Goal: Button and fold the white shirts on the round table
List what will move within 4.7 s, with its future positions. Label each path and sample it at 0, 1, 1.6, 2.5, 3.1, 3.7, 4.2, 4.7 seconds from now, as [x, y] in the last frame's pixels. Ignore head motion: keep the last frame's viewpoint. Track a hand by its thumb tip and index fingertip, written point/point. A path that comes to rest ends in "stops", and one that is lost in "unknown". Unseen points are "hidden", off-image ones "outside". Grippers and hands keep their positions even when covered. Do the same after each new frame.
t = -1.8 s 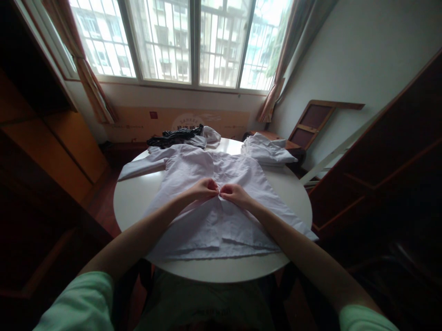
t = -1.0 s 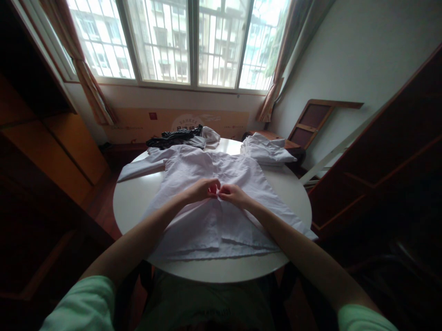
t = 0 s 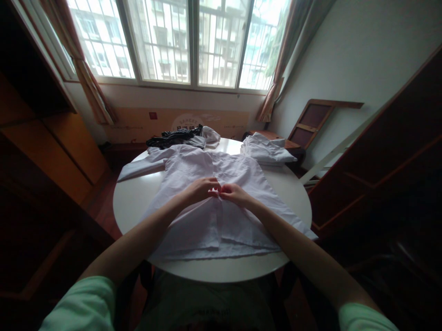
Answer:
left hand: [219, 196]/[219, 195] [220, 195]/[217, 197] [217, 195]/[217, 197] [217, 197]/[216, 199] [222, 189]/[214, 199] [220, 183]/[215, 198] [215, 182]/[214, 195] [216, 191]/[212, 197]
right hand: [217, 196]/[221, 196] [220, 197]/[220, 197] [221, 194]/[222, 195] [220, 194]/[223, 194] [219, 192]/[223, 193] [217, 254]/[218, 251] [224, 249]/[224, 254] [233, 251]/[230, 248]

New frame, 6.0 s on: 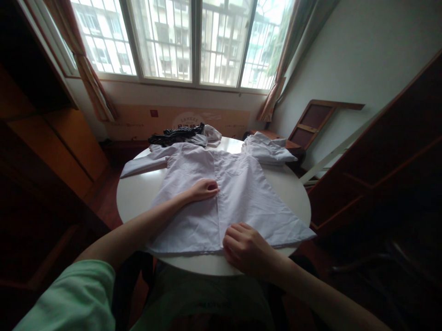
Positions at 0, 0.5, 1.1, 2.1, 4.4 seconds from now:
white button-up shirt: [220, 197] [221, 198] [219, 197] [217, 220] [219, 219]
left hand: [219, 191]/[214, 194] [219, 192]/[220, 186] [217, 190]/[221, 189] [215, 205]/[220, 205] [208, 156]/[206, 149]
right hand: [227, 245]/[229, 251] [235, 249]/[227, 250] [292, 229]/[287, 220] [307, 212]/[301, 208] [241, 159]/[243, 159]

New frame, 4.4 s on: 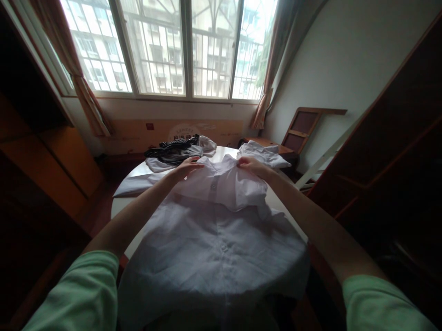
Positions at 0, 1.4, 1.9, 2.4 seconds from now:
left hand: [204, 167]/[202, 160] [219, 166]/[220, 162] unknown
right hand: [236, 169]/[237, 168] [212, 161]/[214, 163] [220, 160]/[214, 160] [231, 165]/[227, 159]

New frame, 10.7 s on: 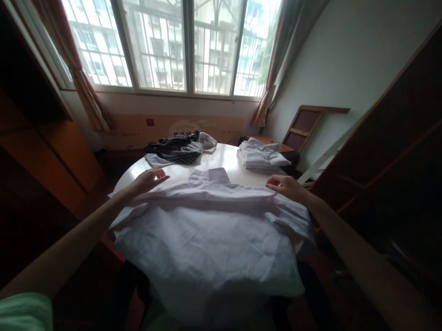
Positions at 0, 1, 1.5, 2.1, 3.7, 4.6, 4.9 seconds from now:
white button-up shirt: [211, 245] [212, 237] [212, 234] [212, 234] [211, 227] [209, 218] [213, 214]
left hand: [170, 180]/[163, 182] [169, 179]/[165, 178] [169, 169]/[166, 173] [202, 181]/[201, 173] [180, 170]/[179, 166] unknown
right hand: [266, 188]/[268, 189] [265, 192]/[270, 193] [281, 185]/[279, 188] [224, 185]/[222, 177] [242, 176]/[243, 172] [230, 166]/[232, 168] [229, 165]/[227, 165]

